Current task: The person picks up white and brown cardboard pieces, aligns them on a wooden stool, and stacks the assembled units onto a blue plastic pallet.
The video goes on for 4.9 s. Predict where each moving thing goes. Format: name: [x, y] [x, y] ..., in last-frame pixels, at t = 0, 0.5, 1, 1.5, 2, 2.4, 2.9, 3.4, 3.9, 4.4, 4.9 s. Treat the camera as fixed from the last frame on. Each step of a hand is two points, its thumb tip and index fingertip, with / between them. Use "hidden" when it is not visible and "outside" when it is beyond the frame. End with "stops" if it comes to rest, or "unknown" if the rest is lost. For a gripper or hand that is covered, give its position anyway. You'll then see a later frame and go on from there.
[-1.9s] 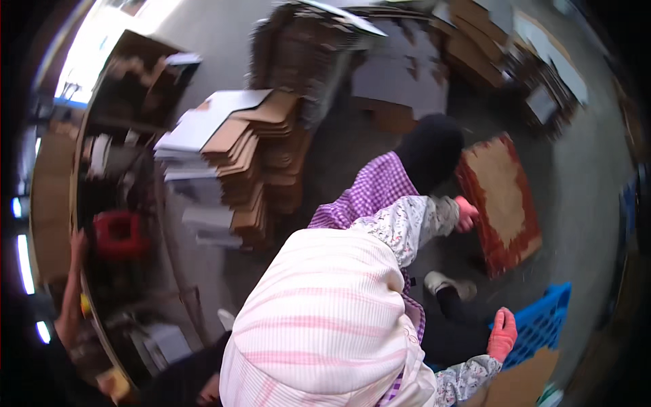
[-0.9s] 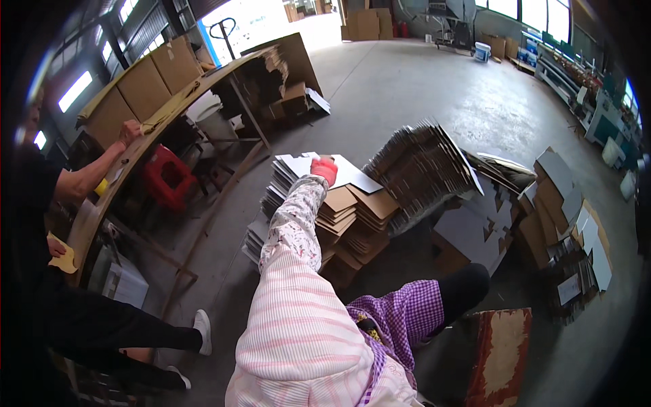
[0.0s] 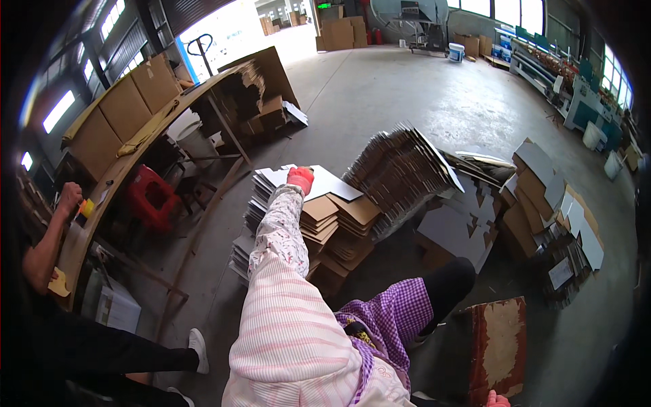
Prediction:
left hand: [304, 185]/[301, 183] [260, 184]/[254, 174] [224, 220]/[217, 217] [318, 157]/[318, 153] [500, 323]/[510, 323] [478, 329]/[477, 324] [525, 243]/[541, 239] [528, 255]/[534, 253] [475, 372]/[481, 376] [462, 376]/[471, 382] [521, 362]/[531, 354]
right hand: [493, 388]/[494, 399] [503, 396]/[497, 406] [501, 391]/[497, 405] [498, 395]/outside outside outside outside outside unknown

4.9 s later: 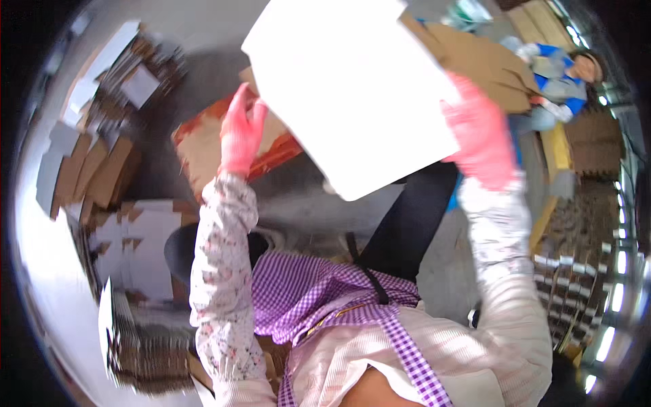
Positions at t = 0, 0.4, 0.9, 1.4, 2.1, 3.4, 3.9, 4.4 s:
white and brown cardboard box blank: [361, 86] [282, 139] [272, 139] [275, 143] [273, 141] [261, 140] stops
left hand: [264, 106]/[250, 90] [261, 165]/[238, 150] [259, 163]/[234, 150] [263, 163]/[239, 149] [288, 153]/[296, 133] [278, 140]/[289, 129] [267, 143]/[276, 131] [265, 143]/[274, 130]
right hand: [442, 97]/[437, 74] [324, 151]/[325, 145] [313, 137]/[317, 117] [305, 142]/[315, 107] [337, 114]/[338, 113] [437, 107]/[467, 82] [460, 172]/[481, 159] [452, 180]/[471, 170]

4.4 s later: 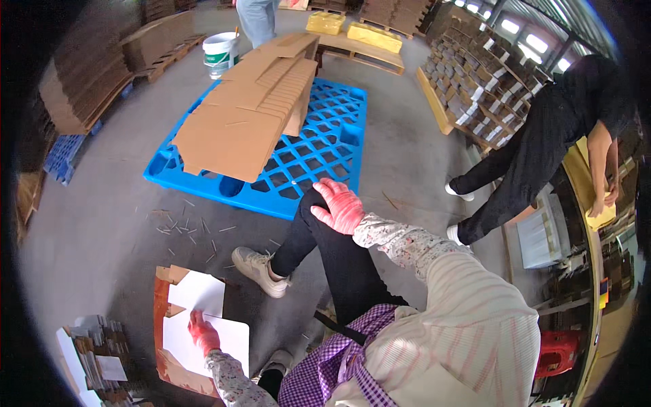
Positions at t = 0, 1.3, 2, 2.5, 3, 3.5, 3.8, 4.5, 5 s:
white and brown cardboard box blank: [244, 114] [244, 114] [244, 114] [245, 114] [174, 214] [215, 296] [208, 281] [209, 300] [204, 321]
left hand: [208, 325]/[201, 312] [212, 322]/[205, 310] [212, 320]/[209, 310] [215, 319]/[210, 307] [210, 313]/[209, 306] [205, 306]/[203, 300] [205, 292]/[201, 291] [204, 310]/[198, 306] [185, 355]/[182, 355]
right hand: [317, 210]/[321, 183] [314, 212]/[318, 184] [284, 197]/[281, 164] [253, 163]/[248, 146] [204, 194]/[168, 172] [239, 269]/[228, 258] [230, 255]/[221, 241] [234, 273]/[221, 260] [231, 305]/[218, 289]

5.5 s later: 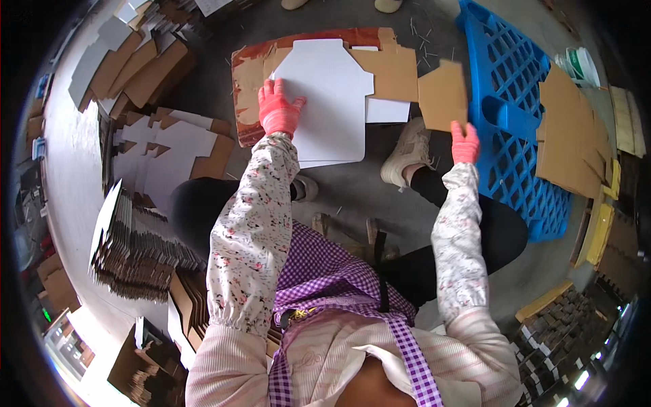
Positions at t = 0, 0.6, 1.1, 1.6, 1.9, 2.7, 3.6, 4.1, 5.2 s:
white and brown cardboard box blank: [341, 94] [323, 97] [325, 97] [322, 94] [326, 99] [324, 90] [324, 90] hidden hidden
white and brown cardboard box blank: [572, 132] [572, 132] [572, 132] [572, 132] [572, 132] [572, 132] [360, 105] [335, 98] [332, 103]
left hand: [306, 100]/[282, 78] [287, 103]/[261, 84] [283, 100]/[257, 83] [271, 99]/[249, 91] [278, 98]/[264, 76] [322, 98]/[343, 87] [312, 86]/[317, 80] [289, 93]/[263, 79] [291, 94]/[269, 74]
right hand: [454, 123]/[461, 124] [372, 104]/[395, 75] [395, 87]/[405, 80] [403, 78]/[404, 67] [392, 77]/[399, 69] [472, 85]/[496, 70] [452, 152]/[469, 110] [382, 118]/[395, 100] [359, 108]/[386, 77]

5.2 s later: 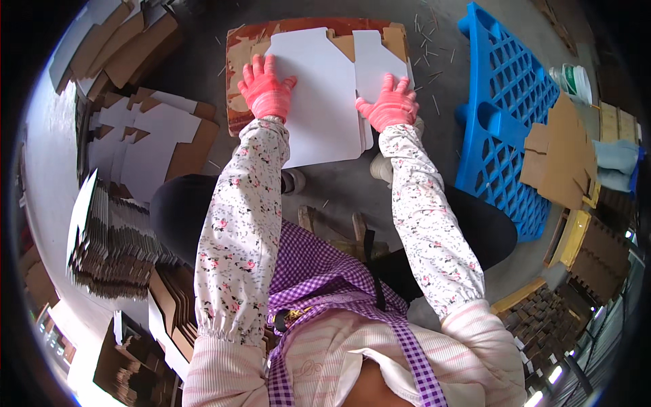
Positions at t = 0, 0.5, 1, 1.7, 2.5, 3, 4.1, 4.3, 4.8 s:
white and brown cardboard box blank: [331, 92] [323, 90] [315, 79] [315, 79] [315, 79] hidden hidden hidden hidden
white and brown cardboard box blank: [559, 153] [559, 153] [559, 153] [484, 112] [343, 91] [335, 93] [325, 94] [348, 88] [390, 104]
white and brown cardboard box blank: hidden hidden hidden hidden [559, 160] [559, 160] [559, 160] [559, 160] [583, 169]
left hand: [294, 78]/[273, 55] [346, 100]/[364, 84] [333, 87]/[349, 80] [337, 81]/[348, 76] [297, 77]/[267, 55] [290, 81]/[272, 59] [307, 85]/[319, 62] [354, 96]/[377, 84] [334, 83]/[354, 77]
right hand: [363, 102]/[394, 75] [369, 108]/[398, 79] [525, 153]/[554, 153] [555, 208]/[583, 181] [461, 108]/[466, 112] [360, 99]/[387, 74] [360, 99]/[385, 72] [376, 102]/[398, 74] [518, 161]/[543, 160]

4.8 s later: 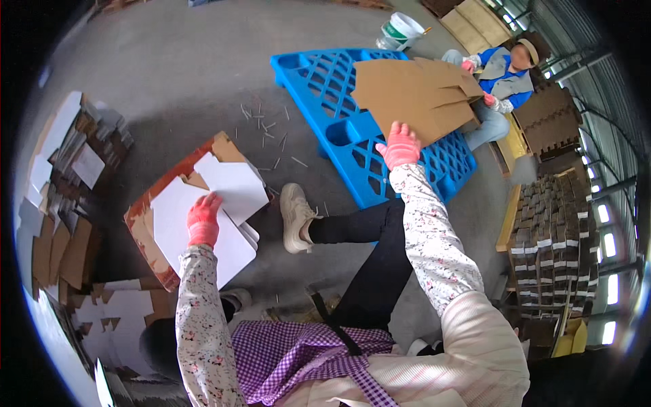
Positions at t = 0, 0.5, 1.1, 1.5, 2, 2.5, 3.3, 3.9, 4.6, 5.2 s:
white and brown cardboard box blank: [412, 97] [379, 98] [208, 223] [199, 228] [205, 225] [201, 227] [203, 225] [203, 225] [203, 219] [203, 219]
white and brown cardboard box blank: hidden hidden [399, 105] [399, 105] [399, 105] [399, 105] [399, 105] [399, 105] [399, 105] [421, 68]
left hand: [213, 212]/[222, 197] [221, 202]/[230, 187] [184, 229]/[157, 227] [182, 230]/[159, 217] [185, 231]/[162, 219] [216, 219]/[219, 197] [219, 213]/[224, 197] [197, 221]/[193, 196] [209, 213]/[217, 196] [212, 211]/[222, 195]
right hand: [383, 145]/[400, 122] [486, 99]/[482, 73] [261, 210]/[264, 189] [262, 181]/[266, 172] [241, 212]/[239, 180] [239, 208]/[239, 178] [247, 172]/[257, 157] [242, 179]/[250, 155] [364, 157]/[388, 123] [518, 86]/[508, 64]

